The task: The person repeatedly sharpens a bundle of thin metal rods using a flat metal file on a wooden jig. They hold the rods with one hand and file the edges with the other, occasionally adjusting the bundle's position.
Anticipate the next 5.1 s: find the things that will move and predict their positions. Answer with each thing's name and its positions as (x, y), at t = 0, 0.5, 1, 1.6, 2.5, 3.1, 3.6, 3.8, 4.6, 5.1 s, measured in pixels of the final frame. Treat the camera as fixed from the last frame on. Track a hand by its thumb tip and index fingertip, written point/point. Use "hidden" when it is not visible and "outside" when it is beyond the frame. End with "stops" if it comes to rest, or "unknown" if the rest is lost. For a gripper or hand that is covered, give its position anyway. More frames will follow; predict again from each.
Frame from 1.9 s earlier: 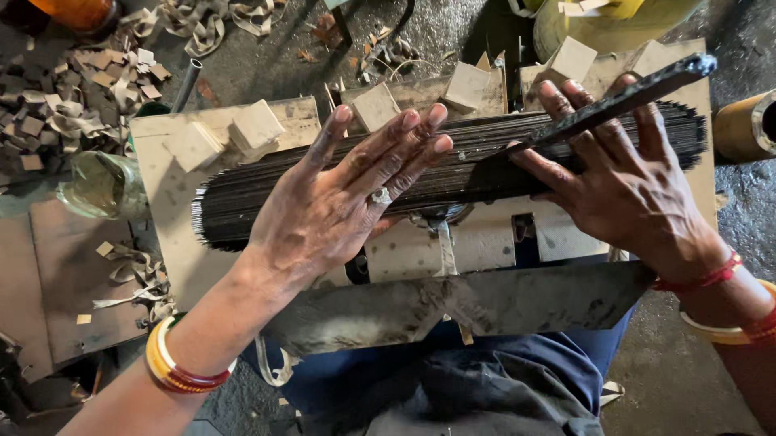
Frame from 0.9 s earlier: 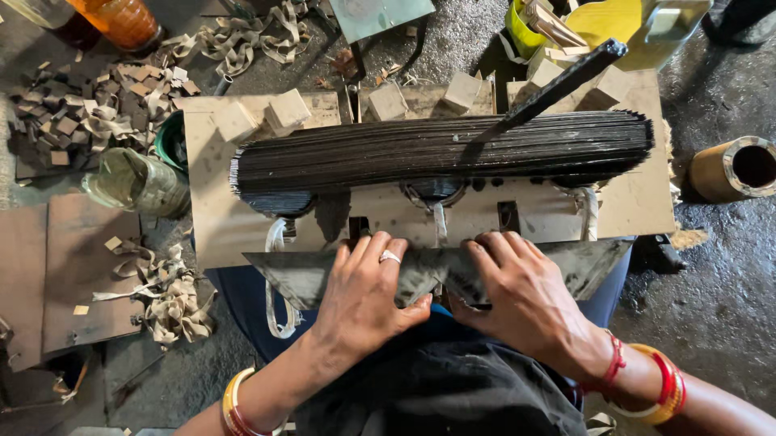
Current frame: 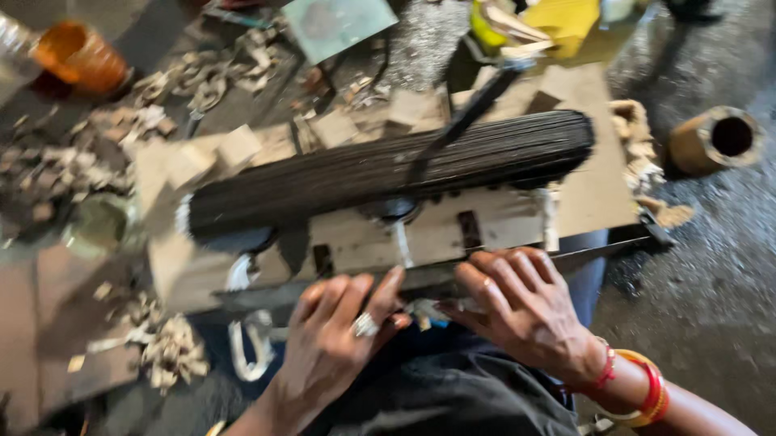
stack of notched grey metal sheets: (430, 288) (400, 319) stops
thin grey metal strip: hidden (412, 279) (402, 247) (393, 225) (394, 224) (374, 216) (380, 216) (384, 219) (390, 213) (387, 231)
left hand: (397, 313)/(395, 272) (374, 291)/(381, 279) (371, 262)/(369, 250) (370, 236)/(376, 222) (368, 226)/(365, 240) (361, 218)/(359, 226) (355, 232)/(362, 229) (347, 235)/(356, 232) (272, 238)/(278, 225) (262, 256)/(270, 247)
right hand: (453, 306)/(459, 261) (580, 208)/(576, 203) (581, 158)/(567, 162) (609, 195)/(593, 182) (609, 211)/(587, 194) (586, 192)/(578, 192) (591, 195)/(579, 192) (581, 190)/(583, 191) (510, 226)/(448, 212) (482, 215)/(436, 222)

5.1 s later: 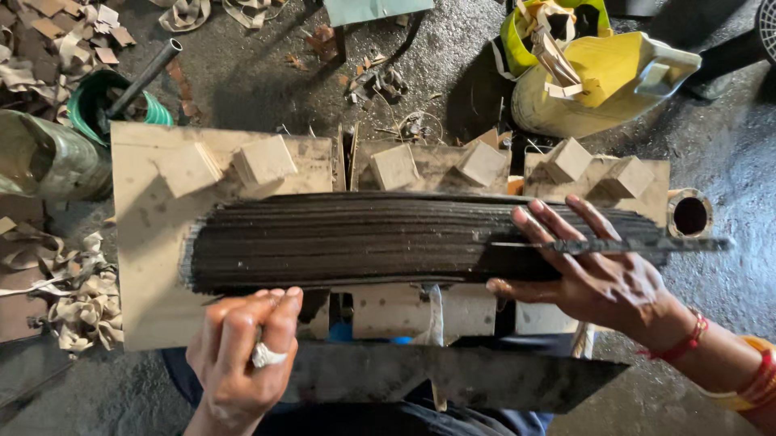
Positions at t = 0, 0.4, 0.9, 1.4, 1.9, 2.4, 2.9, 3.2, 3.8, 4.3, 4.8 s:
stack of notched grey metal sheets: (430, 371) (430, 371) (455, 374) (446, 368) (423, 357) (433, 367) stops
thin grey metal strip: (424, 280) (438, 261) hidden hidden hidden hidden hidden hidden hidden hidden hidden
thin grey metal strip: hidden hidden hidden hidden (431, 350) (452, 316) (466, 311) (463, 337) (448, 286) (456, 280) (456, 282)
left hand: (280, 292)/(292, 288) (321, 298)/(323, 284) (429, 406)/(409, 340) (410, 395)/(417, 364) (346, 377)/(360, 378) (167, 298)/(150, 330) (142, 281)/(136, 296) (135, 280)/(124, 289) (175, 280)/(180, 280) (227, 294)/(228, 283) (429, 299)/(441, 287)
right hand: (526, 269)/(477, 274) (546, 254)/(489, 250) (466, 398)/(483, 333) (480, 397)/(496, 334) (511, 352)/(507, 327) (506, 307)/(514, 313) (511, 315)/(518, 316) (518, 348)/(500, 325) (513, 286)/(503, 278) (511, 280)/(503, 270) (495, 284)/(508, 287)

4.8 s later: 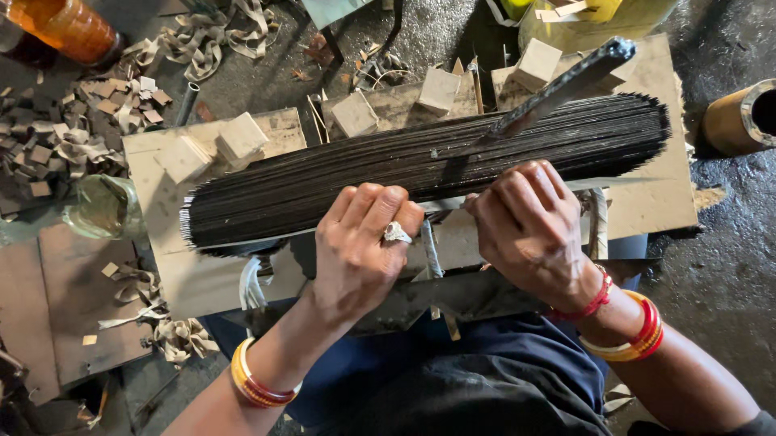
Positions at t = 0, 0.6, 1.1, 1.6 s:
thin grey metal strip: (430, 206) (433, 217) (417, 196) hidden
left hand: (408, 227)/(413, 210) (408, 218)/(412, 213) (359, 196)/(375, 151) (340, 224)/(357, 153)
right hand: (472, 204)/(481, 200) (470, 207)/(481, 210) (488, 204)/(483, 159) (497, 176)/(435, 172)

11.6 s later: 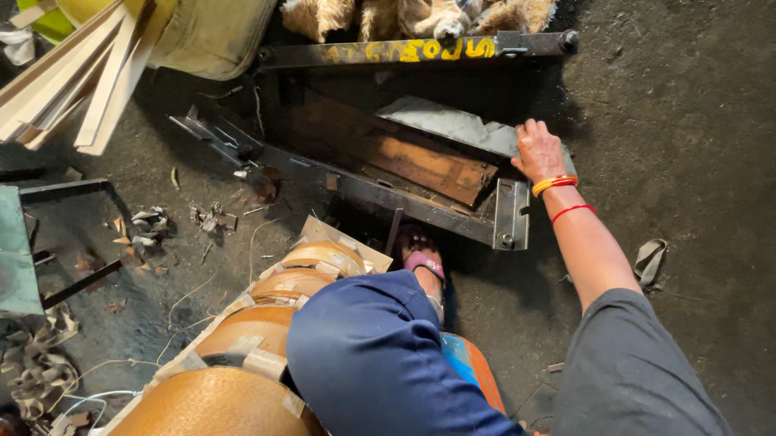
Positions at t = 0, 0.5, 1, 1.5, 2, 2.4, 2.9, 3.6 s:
second stack of notched grey metal sheets: (475, 132) (476, 131) (477, 138) (568, 181) hidden hidden outside outside
right hand: (508, 163)/(512, 127) (509, 160)/(516, 125) (502, 178)/(517, 128) (565, 271)/(625, 232) outside unknown

